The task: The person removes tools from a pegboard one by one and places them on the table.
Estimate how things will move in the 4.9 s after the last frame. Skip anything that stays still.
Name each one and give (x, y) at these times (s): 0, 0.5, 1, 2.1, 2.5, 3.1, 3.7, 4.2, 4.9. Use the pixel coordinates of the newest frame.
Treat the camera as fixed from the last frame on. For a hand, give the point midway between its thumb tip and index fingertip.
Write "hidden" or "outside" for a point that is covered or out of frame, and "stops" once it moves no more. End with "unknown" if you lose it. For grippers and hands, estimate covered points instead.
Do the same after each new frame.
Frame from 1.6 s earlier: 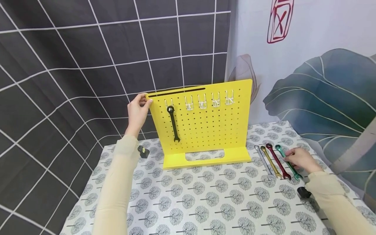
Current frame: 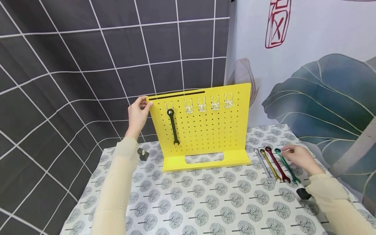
right hand: (286, 152) (275, 144) (263, 141) (248, 138) (238, 137) (219, 132) (203, 129) (195, 126) (183, 123)

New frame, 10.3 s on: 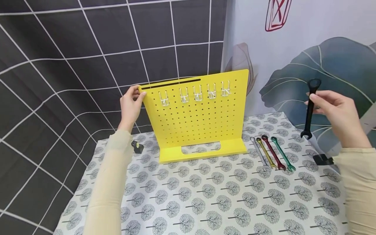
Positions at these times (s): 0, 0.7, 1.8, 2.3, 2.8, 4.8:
black wrench: (310, 109) (306, 136) (298, 148) (292, 146) (289, 147) (290, 151)
right hand: (313, 96) (302, 121) (297, 134) (292, 132) (287, 135) (288, 142)

